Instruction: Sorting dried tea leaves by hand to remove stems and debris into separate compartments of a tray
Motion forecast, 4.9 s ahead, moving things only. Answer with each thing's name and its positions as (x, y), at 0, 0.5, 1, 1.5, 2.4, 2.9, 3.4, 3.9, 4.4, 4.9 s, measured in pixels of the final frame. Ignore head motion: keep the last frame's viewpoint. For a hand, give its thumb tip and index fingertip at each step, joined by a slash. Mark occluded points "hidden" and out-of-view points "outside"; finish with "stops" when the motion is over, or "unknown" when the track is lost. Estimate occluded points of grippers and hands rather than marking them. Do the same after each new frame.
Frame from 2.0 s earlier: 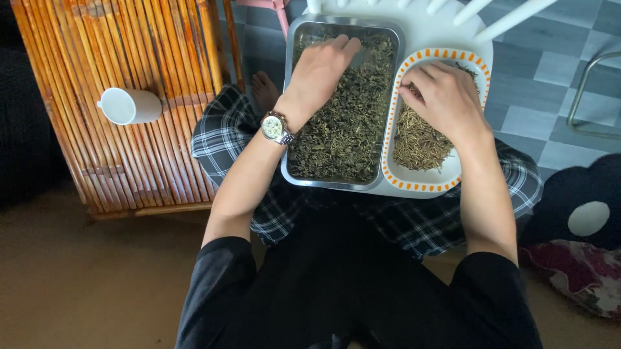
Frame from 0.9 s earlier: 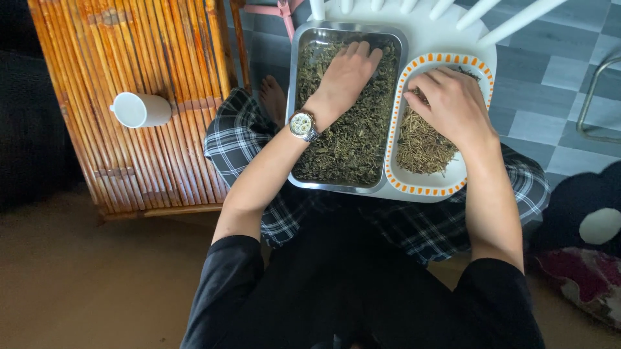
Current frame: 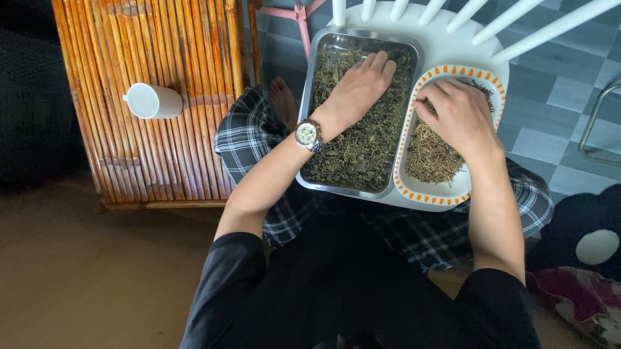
dried tea sprig: hidden (404, 89) (405, 99) (402, 105) hidden hidden hidden hidden hidden hidden
left hand: (366, 81)/(385, 75) (398, 95)/(398, 89) (421, 105)/(404, 93) (404, 93)/(407, 97) (384, 83)/(381, 75) (359, 83)/(379, 70) (388, 74)/(402, 71) (378, 70)/(397, 69) (379, 77)/(391, 66) (378, 72)/(386, 68)
right hand: (418, 98)/(423, 100) (408, 103)/(421, 97) (405, 100)/(411, 98) (403, 104)/(408, 102) (396, 112)/(399, 112) (415, 91)/(421, 93) (414, 91)/(422, 92) (418, 91)/(425, 94) (414, 96)/(422, 96) (411, 97)/(419, 97)

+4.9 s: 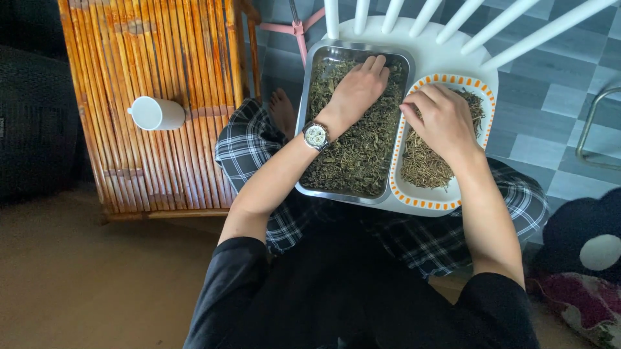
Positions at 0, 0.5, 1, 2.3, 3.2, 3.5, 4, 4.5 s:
left hand: (371, 81)/(378, 77) (383, 94)/(391, 87) (402, 95)/(399, 96) (387, 105)/(366, 101) (394, 114)/(375, 112) (394, 113)/(379, 115) (402, 120)/(381, 114) (365, 132)/(365, 76)
right hand: (402, 104)/(410, 104) (412, 111)/(418, 114) (416, 112)/(419, 108) (394, 105)/(400, 102) (390, 108)/(400, 110) (381, 115)/(393, 116) (394, 115)/(395, 117) (435, 130)/(443, 133)

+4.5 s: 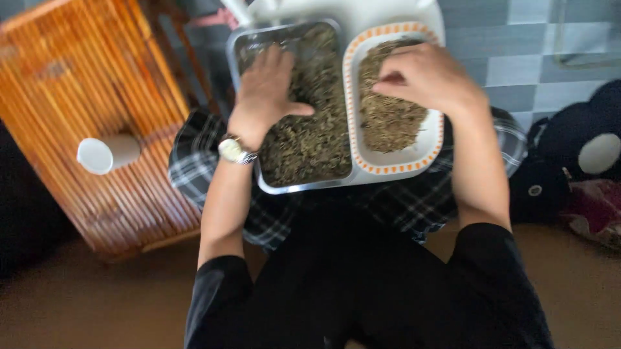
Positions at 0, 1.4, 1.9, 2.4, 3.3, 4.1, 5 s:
left hand: (311, 115)/(290, 59) (307, 97)/(296, 86) (297, 81)/(297, 86) (304, 90)/(304, 84) (321, 98)/(312, 89) (301, 100)/(291, 84) (304, 93)/(290, 84)
right hand: (377, 89)/(386, 89) (343, 75)/(352, 73) (339, 75)/(347, 74) (346, 76)/(350, 75) (313, 94)/(316, 91) (349, 80)/(353, 86) (337, 73)/(341, 72)

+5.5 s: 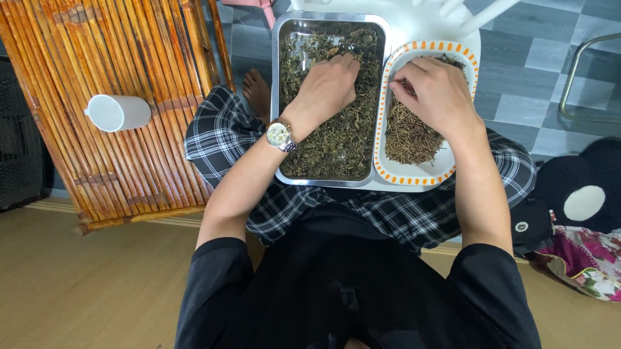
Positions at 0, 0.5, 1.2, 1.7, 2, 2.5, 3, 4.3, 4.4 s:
left hand: (345, 84)/(349, 77) (351, 134)/(369, 83) (353, 73)/(352, 76) (346, 89)/(345, 77) (337, 79)/(345, 82) (326, 83)/(347, 78) (333, 83)/(344, 79) stops

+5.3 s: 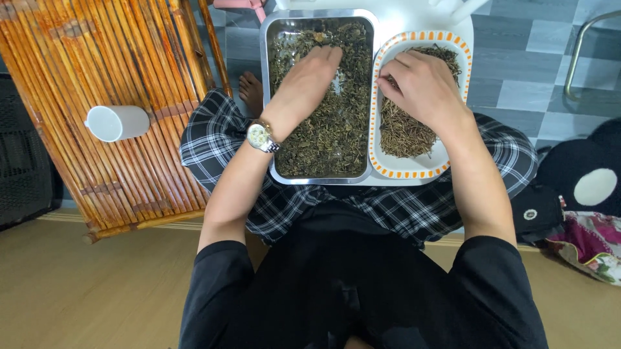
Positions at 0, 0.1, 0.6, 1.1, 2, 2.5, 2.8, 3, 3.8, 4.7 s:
left hand: (308, 79)/(333, 68) (309, 72)/(330, 67) (314, 81)/(329, 79) (327, 72)/(335, 74) (351, 86)/(359, 84) (365, 78)/(362, 78) (373, 81)/(365, 80) (373, 84)/(369, 81) (311, 67)/(310, 63) (319, 64)/(316, 67)
right hand: (381, 77)/(388, 80) (381, 77)/(389, 81) (380, 77)/(388, 79) (380, 77)/(386, 79) (369, 86)/(374, 87) (368, 83)/(370, 84) (370, 82)/(366, 76) (369, 84)/(372, 84) (399, 65)/(419, 78) (390, 69)/(401, 73)

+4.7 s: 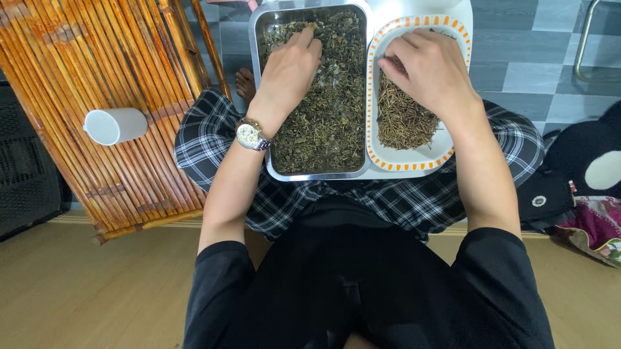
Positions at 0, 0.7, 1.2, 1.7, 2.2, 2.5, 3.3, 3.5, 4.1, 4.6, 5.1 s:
left hand: (311, 56)/(308, 59) (294, 64)/(308, 64) (297, 63)/(311, 58) (310, 60)/(315, 62) (349, 71)/(337, 75) (355, 70)/(347, 68) (329, 72)/(323, 71) (304, 67)/(311, 70) (316, 67)/(324, 71) (326, 56)/(320, 64) (357, 79)/(348, 75)
right hand: (384, 57)/(395, 61) (382, 59)/(392, 62) (380, 60)/(391, 64) (376, 63)/(387, 65) (351, 74)/(360, 68) (355, 63)/(361, 64) (392, 47)/(398, 58) (402, 45)/(406, 56) (395, 46)/(404, 58) (399, 54)/(402, 60) (354, 77)/(359, 73)

